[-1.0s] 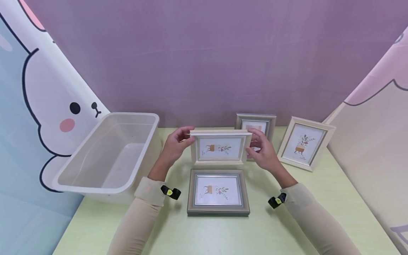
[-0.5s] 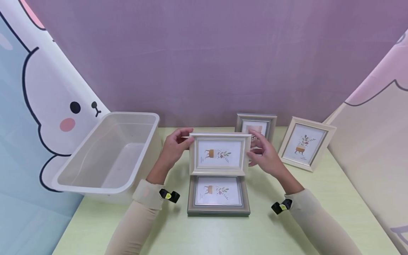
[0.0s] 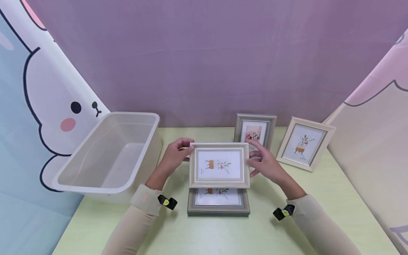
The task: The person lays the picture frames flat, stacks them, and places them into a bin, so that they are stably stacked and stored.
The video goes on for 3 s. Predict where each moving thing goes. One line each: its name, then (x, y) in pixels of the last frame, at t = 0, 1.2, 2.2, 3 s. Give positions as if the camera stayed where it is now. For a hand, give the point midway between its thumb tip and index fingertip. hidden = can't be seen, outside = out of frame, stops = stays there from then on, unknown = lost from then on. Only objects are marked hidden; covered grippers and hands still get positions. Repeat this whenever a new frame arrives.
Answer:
beige picture frame with deer print: (219, 165) (219, 185) (218, 188) (218, 188)
left hand: (193, 145) (194, 164) (194, 167) (206, 146)
right hand: (245, 151) (240, 169) (241, 173) (248, 150)

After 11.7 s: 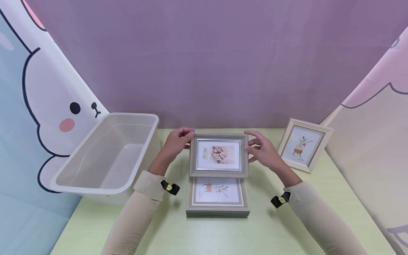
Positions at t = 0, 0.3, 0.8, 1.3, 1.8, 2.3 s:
gray picture frame with pink flower print: (219, 155) (218, 162) (217, 169) (217, 179) (218, 184) (218, 185)
left hand: (193, 133) (191, 141) (191, 150) (191, 158) (192, 163) (191, 164)
right hand: (244, 140) (241, 146) (239, 153) (239, 162) (239, 168) (239, 169)

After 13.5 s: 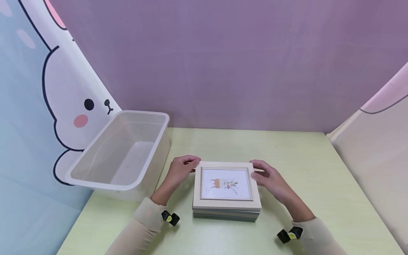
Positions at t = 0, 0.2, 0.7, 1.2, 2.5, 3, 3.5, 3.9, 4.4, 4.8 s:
translucent white plastic bin: (124, 152) (124, 152) (124, 152) (124, 152) (128, 151) (144, 147) (161, 141) (174, 137) (190, 134) (204, 132)
left hand: (198, 161) (199, 160) (197, 159) (180, 151) (152, 156) (158, 157) (167, 156) (173, 153) (181, 149) (192, 146)

